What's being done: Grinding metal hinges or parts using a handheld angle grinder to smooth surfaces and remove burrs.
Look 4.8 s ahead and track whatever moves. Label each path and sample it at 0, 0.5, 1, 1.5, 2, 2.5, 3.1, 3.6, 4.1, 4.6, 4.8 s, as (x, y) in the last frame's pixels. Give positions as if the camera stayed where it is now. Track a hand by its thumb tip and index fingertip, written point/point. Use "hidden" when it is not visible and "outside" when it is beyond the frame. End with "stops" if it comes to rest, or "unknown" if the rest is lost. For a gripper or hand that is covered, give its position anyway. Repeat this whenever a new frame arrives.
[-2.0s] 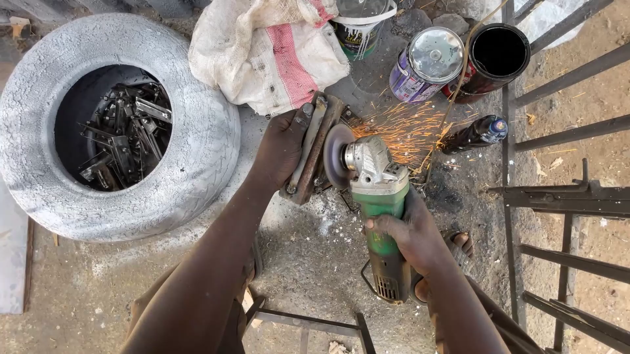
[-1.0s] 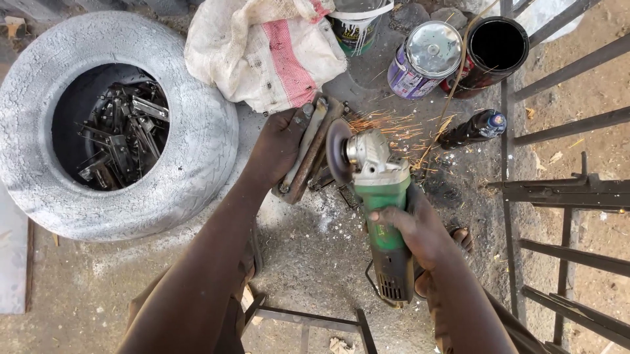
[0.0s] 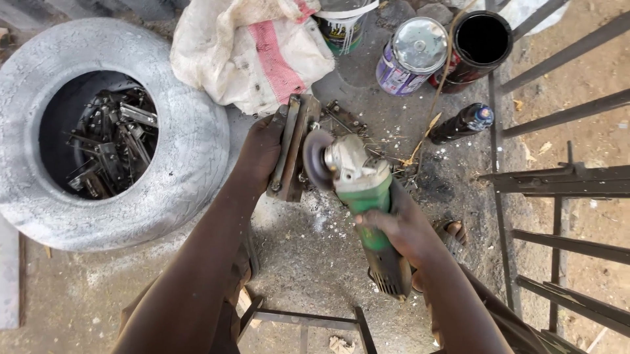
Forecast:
green angle grinder: (367, 201) (394, 175) (389, 178) (359, 206) (353, 241) (372, 223) (361, 211) (383, 201) (401, 193) (395, 190) (396, 190)
rectangular steel hinge: (293, 148) (314, 168) (313, 169) (283, 134) (249, 116) (274, 109) (285, 123) (299, 133) (330, 158) (329, 172) (330, 173)
left hand: (288, 106)/(303, 121) (309, 130)/(320, 134) (300, 122)/(313, 133) (266, 102)/(282, 115) (221, 97)/(250, 88) (264, 91)/(265, 98) (277, 105)/(279, 122) (296, 103)/(302, 114) (324, 147)/(325, 145) (340, 179)/(327, 174) (336, 185)/(328, 170)
right hand: (352, 225)/(359, 189) (373, 194)/(400, 157) (366, 198)/(392, 165) (347, 233)/(354, 194) (340, 246)/(342, 224) (354, 235)/(363, 212) (340, 235)/(367, 206) (356, 217)/(386, 189) (376, 206)/(406, 183) stops

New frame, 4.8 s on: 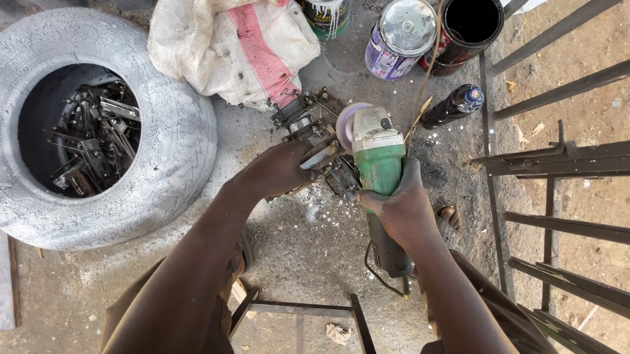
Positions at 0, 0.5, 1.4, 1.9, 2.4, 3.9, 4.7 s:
rectangular steel hinge: (313, 160) (312, 162) (310, 155) (315, 161) (310, 159) (310, 147) (312, 152)
left hand: (319, 173)/(311, 158) (332, 173)/(316, 165) (316, 166)/(306, 156) (322, 172)/(312, 163) (322, 168)/(314, 160) (321, 161)/(309, 151) (320, 166)/(313, 157)

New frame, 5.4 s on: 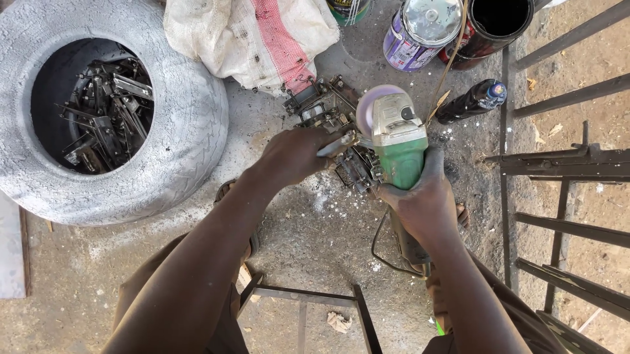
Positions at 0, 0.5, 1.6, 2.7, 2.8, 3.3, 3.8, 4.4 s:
green angle grinder: (402, 161) (404, 161) (384, 174) (370, 182) (368, 181) (372, 182) stops
rectangular steel hinge: (330, 149) (327, 141) (311, 112) (287, 90) (288, 92) (284, 90) (289, 94) (290, 97)
left hand: (331, 163)/(329, 147) (341, 153)/(333, 142) (308, 92)/(310, 100) (286, 77)/(283, 88) (290, 80)/(292, 88) (279, 73)/(274, 90) (284, 86)/(286, 99) (286, 85)/(279, 106)
right hand: (386, 192)/(416, 160) (385, 190)/(419, 159) (369, 202)/(396, 169) (358, 213)/(380, 185) (356, 212)/(377, 186) (357, 214)/(380, 188) (359, 203)/(386, 186) (358, 210)/(383, 186)

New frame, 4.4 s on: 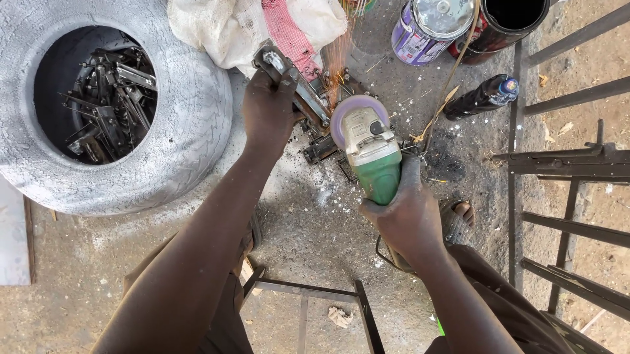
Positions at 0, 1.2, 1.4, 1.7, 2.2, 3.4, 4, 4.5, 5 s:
green angle grinder: (378, 173) (374, 175) (374, 176) (373, 174) (373, 175) (389, 165) (386, 167) (391, 166) (392, 166)
rectangular steel hinge: (294, 88) (299, 93) (301, 93) (302, 96) (303, 98) (303, 95) (297, 93) (301, 89) (299, 86)
left hand: (290, 75)/(283, 96) (294, 84)/(294, 97) (293, 86)/(294, 98) (296, 89)/(297, 100) (294, 91)/(298, 98) (295, 76)/(296, 86) (290, 74)/(292, 83) (292, 72)/(294, 79) (295, 70)/(296, 79)
right hand: (363, 204)/(388, 180) (368, 207)/(393, 166) (370, 208)/(393, 167) (368, 207)/(391, 167) (366, 208)/(389, 168) (370, 194)/(400, 163) (367, 196)/(398, 166) (367, 191)/(396, 163) (371, 193)/(392, 166)

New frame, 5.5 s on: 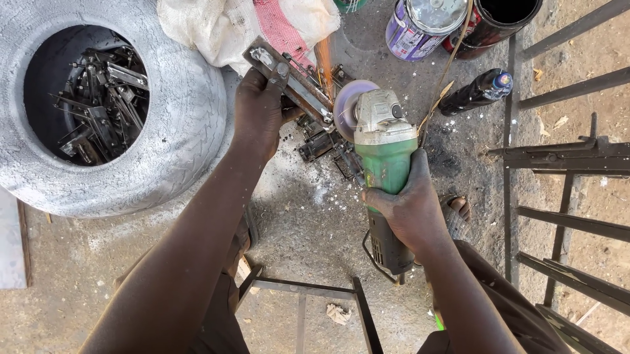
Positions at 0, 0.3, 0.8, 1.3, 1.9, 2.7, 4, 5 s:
green angle grinder: (386, 163) (387, 163) (380, 165) (384, 165) (382, 167) (377, 174) stops
left hand: (286, 68)/(288, 77) (283, 65)/(286, 75) (294, 71)/(298, 80) (289, 69)/(289, 78) (290, 67)/(289, 77) (290, 69)/(289, 78) (287, 71)/(279, 87) (277, 57)/(277, 67)
right hand: (364, 194)/(388, 163) (367, 196)/(387, 161) (360, 198)/(381, 164) (364, 197)/(386, 165) (362, 198)/(382, 165) (358, 204)/(385, 184) (362, 206)/(392, 185) (361, 207)/(383, 185)

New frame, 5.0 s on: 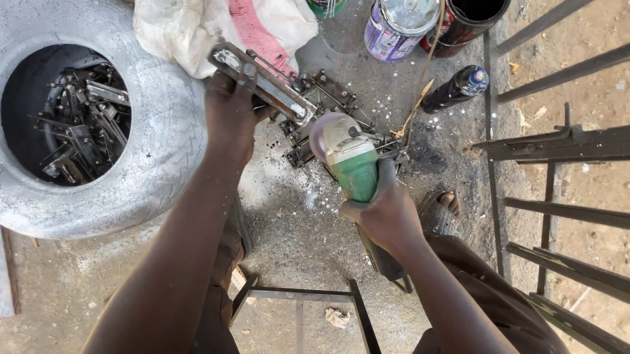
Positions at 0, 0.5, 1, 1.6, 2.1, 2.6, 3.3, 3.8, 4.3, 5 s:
green angle grinder: (357, 177) (356, 173) (387, 161) (386, 166) (400, 162) (417, 158) (408, 155) (369, 162) (360, 165) (361, 169)
rectangular steel hinge: (262, 84) (260, 82) (289, 122) (286, 139) hidden hidden hidden hidden hidden hidden
rectangular steel hinge: hidden hidden hidden hidden hidden (295, 135) (282, 92) (284, 98) (303, 109) (293, 94)
left hand: (253, 66)/(254, 77) (251, 68)/(253, 74) (298, 109)/(301, 106) (292, 128)/(281, 120) (251, 203)/(244, 194) (266, 131)/(268, 126) (279, 83)/(274, 82) (270, 59)/(274, 68) (274, 85)/(309, 85) (244, 63)/(299, 82)
right hand: (346, 210)/(367, 186) (344, 207)/(364, 181) (362, 185)/(395, 156) (358, 181)/(389, 157) (370, 172)/(401, 153) (386, 164)/(418, 146) (376, 166)/(410, 146) (353, 195)/(382, 156) (344, 198)/(370, 168) (351, 204)/(374, 182)

